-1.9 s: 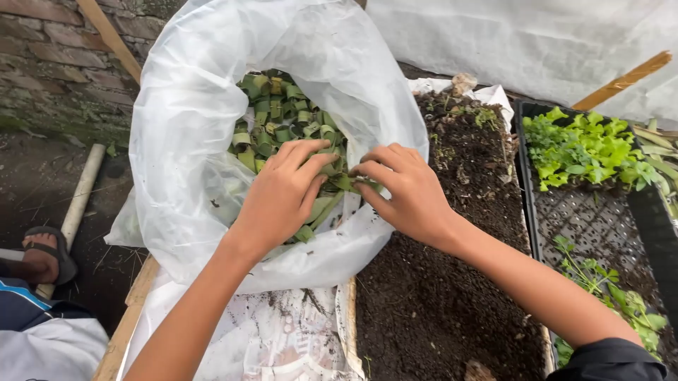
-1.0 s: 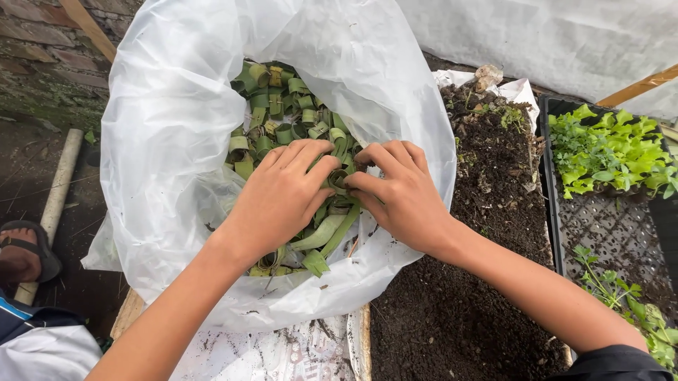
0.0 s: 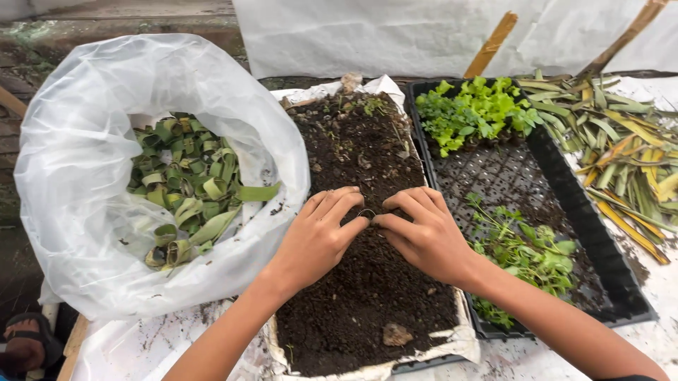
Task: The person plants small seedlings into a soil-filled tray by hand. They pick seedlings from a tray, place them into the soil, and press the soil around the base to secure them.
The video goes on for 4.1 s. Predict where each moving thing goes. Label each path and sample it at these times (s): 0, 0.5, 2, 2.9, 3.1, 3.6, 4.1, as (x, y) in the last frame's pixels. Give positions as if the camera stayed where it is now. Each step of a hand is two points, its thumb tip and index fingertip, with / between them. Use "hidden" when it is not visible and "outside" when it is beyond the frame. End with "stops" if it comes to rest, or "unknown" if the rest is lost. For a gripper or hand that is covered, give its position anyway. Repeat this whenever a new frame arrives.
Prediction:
small rolled leaf ring pot: (367, 217) (390, 235) (390, 241) stops
left hand: (358, 224)/(357, 225) (386, 241)/(384, 243) (388, 247)/(390, 240) (508, 229)/(499, 222) (503, 231)/(490, 226) (503, 217)/(495, 218) (515, 213)/(508, 214)
right hand: (385, 223)/(383, 225) (409, 239)/(411, 243) (412, 247)/(410, 242) (525, 229)/(524, 228) (520, 230)/(521, 229) (524, 225)/(521, 222) (524, 224)/(523, 222)

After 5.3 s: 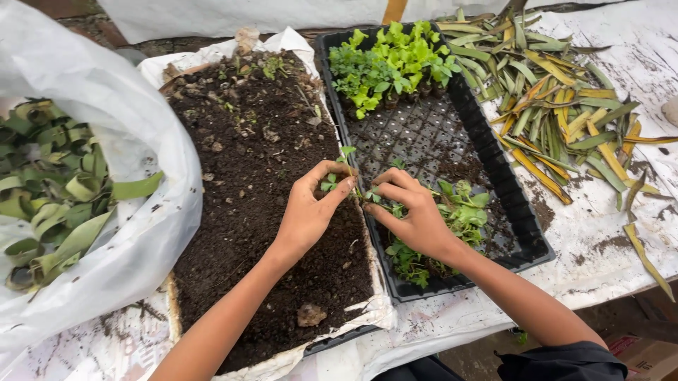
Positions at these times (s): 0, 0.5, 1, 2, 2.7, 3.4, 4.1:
small green seedling: (344, 178) (291, 201) (277, 198) (284, 196) (281, 200) (286, 202) (286, 202)
left hand: (348, 180)/(354, 177) (310, 217)/(317, 200) (287, 206)/(293, 204) (285, 206)/(292, 202) (283, 207)/(292, 201) stops
right hand: (370, 201)/(368, 201) (316, 215)/(316, 218) (305, 214)/(303, 215) (324, 213)/(316, 189) (326, 217)/(308, 198) (328, 213)/(322, 209) (320, 217)/(302, 198)

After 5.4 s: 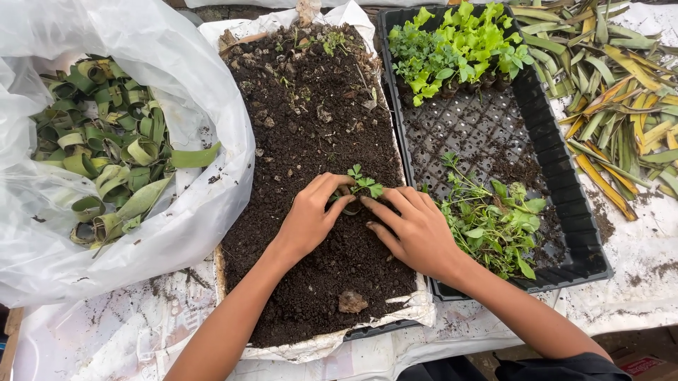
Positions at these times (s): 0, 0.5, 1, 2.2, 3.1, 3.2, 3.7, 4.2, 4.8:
right hand: (372, 224)/(367, 205) (363, 230)/(357, 206) (359, 229)/(355, 209) (373, 236)/(363, 233) (375, 213)/(364, 192) (381, 218)/(371, 204) (365, 228)/(357, 207) (359, 229)/(353, 208) (367, 253)/(352, 244)

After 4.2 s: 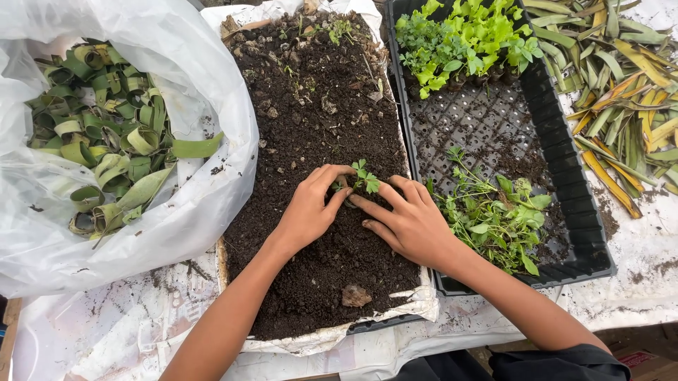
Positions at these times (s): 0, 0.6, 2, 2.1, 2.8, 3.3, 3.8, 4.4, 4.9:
right hand: (365, 223)/(359, 202) (372, 248)/(358, 238) (368, 231)/(365, 201) (365, 233)/(358, 203) (359, 238)/(356, 199) (367, 226)/(359, 196) (360, 230)/(358, 198) (372, 239)/(371, 215) (371, 234)/(370, 217)

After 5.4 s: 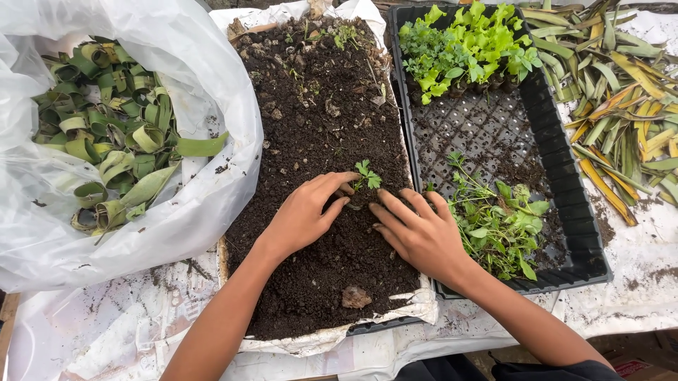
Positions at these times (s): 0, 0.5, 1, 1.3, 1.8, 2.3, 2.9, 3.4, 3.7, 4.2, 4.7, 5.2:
small green seedling: (366, 177) (366, 178) (365, 178) (364, 179) (364, 178) (364, 178) (358, 181) (358, 178) (361, 179) (363, 171) (361, 205) (350, 182)
left hand: (346, 198)/(358, 175) (345, 199)/(358, 175) (340, 193)/(355, 170) (341, 195)/(355, 173) (340, 199)/(350, 166) (351, 209)/(354, 161) (350, 211)/(356, 161) (345, 206)/(351, 156) (346, 208)/(352, 158) (352, 205)/(347, 155) (355, 207)/(355, 162) (350, 193)/(352, 158)
right hand: (379, 228)/(377, 210) (368, 226)/(361, 201) (362, 226)/(355, 199) (359, 228)/(354, 201) (383, 207)/(384, 192) (371, 205)/(376, 194) (372, 204)/(372, 195) (368, 200)/(368, 191) (372, 196)/(375, 192) (363, 207)/(369, 194) (368, 213)/(366, 192) (375, 206)/(374, 196)

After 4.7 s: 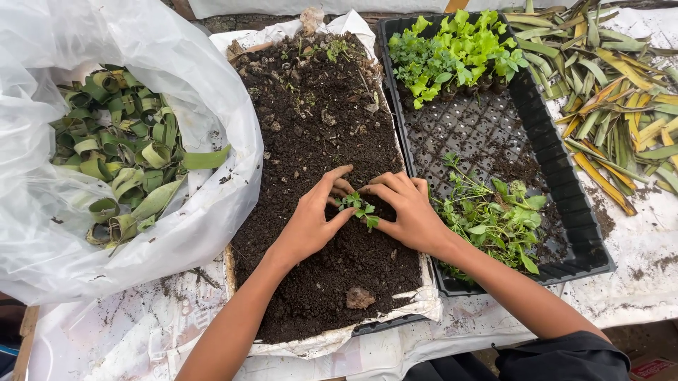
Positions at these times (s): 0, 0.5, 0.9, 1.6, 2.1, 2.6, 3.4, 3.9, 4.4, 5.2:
small green seedling: (359, 207) (348, 186) (359, 181) stops
left hand: (353, 209)/(351, 167) (348, 196)/(348, 163) (343, 198)/(348, 167) (348, 203)/(351, 171) (340, 198)/(352, 171) (339, 197)/(351, 170) (338, 197)/(351, 168) (334, 196)/(350, 168) (336, 197)/(351, 169) (343, 203)/(352, 175)
right hand: (367, 215)/(364, 195) (373, 208)/(371, 199) (368, 214)/(366, 202) (380, 228)/(378, 204) (382, 204)/(384, 203) (378, 203)/(371, 187) (363, 225)/(358, 204) (360, 233)/(352, 215) (363, 225)/(358, 205) (381, 216)/(381, 206)

